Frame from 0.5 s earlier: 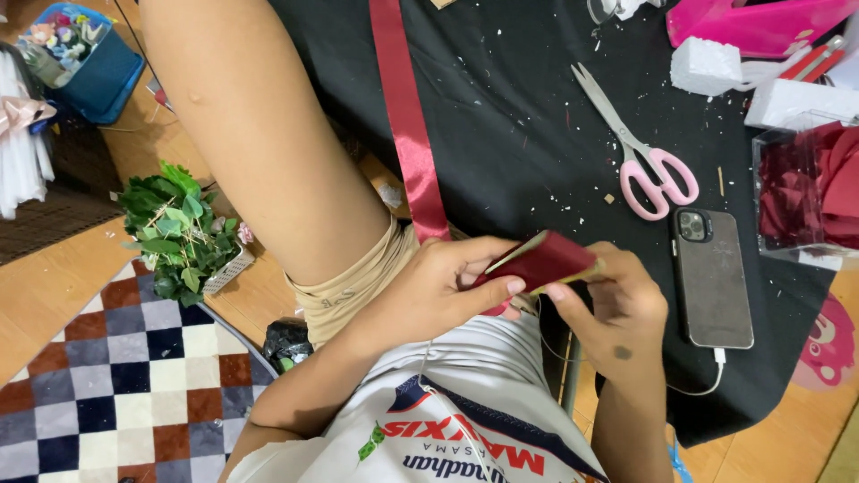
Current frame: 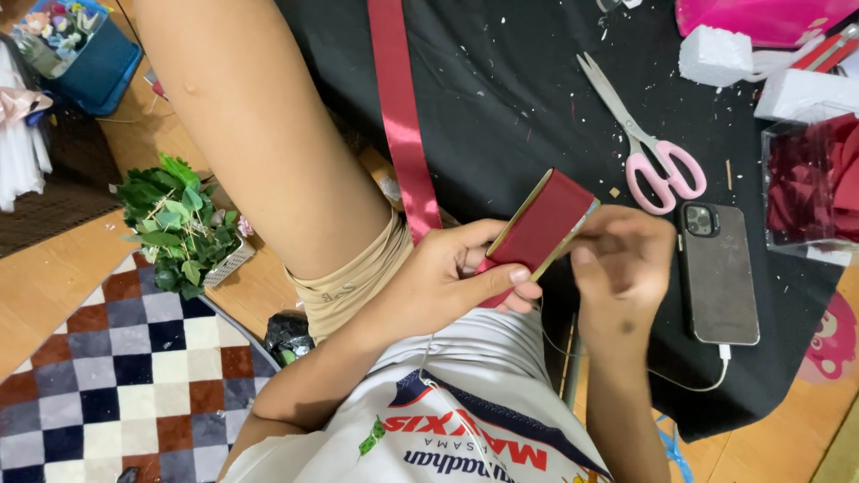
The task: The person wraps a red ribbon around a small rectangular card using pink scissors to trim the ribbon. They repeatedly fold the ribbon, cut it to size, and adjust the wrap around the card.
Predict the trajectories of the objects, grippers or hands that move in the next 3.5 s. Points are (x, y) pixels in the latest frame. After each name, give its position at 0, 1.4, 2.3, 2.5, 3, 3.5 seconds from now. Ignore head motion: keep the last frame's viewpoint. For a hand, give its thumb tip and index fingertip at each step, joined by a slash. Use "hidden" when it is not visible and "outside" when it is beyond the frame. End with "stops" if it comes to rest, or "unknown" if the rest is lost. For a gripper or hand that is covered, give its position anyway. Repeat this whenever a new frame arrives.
small card wrapped in red ribbon: (542, 225) (540, 259) (543, 255) (540, 261) (533, 267) (568, 256)
long red satin ribbon: (403, 131) (370, 137) (415, 127) (434, 127) (409, 125) (429, 130)
left hand: (527, 278)/(541, 241) (528, 300)/(546, 273) (534, 295)/(547, 275) (543, 333)/(555, 280) (506, 288)/(540, 250) (546, 353)/(560, 272)
right hand: (577, 246)/(615, 228) (555, 283)/(579, 265) (566, 266)/(581, 268) (559, 274)/(560, 288) (556, 260)/(591, 231) (570, 279)/(570, 293)

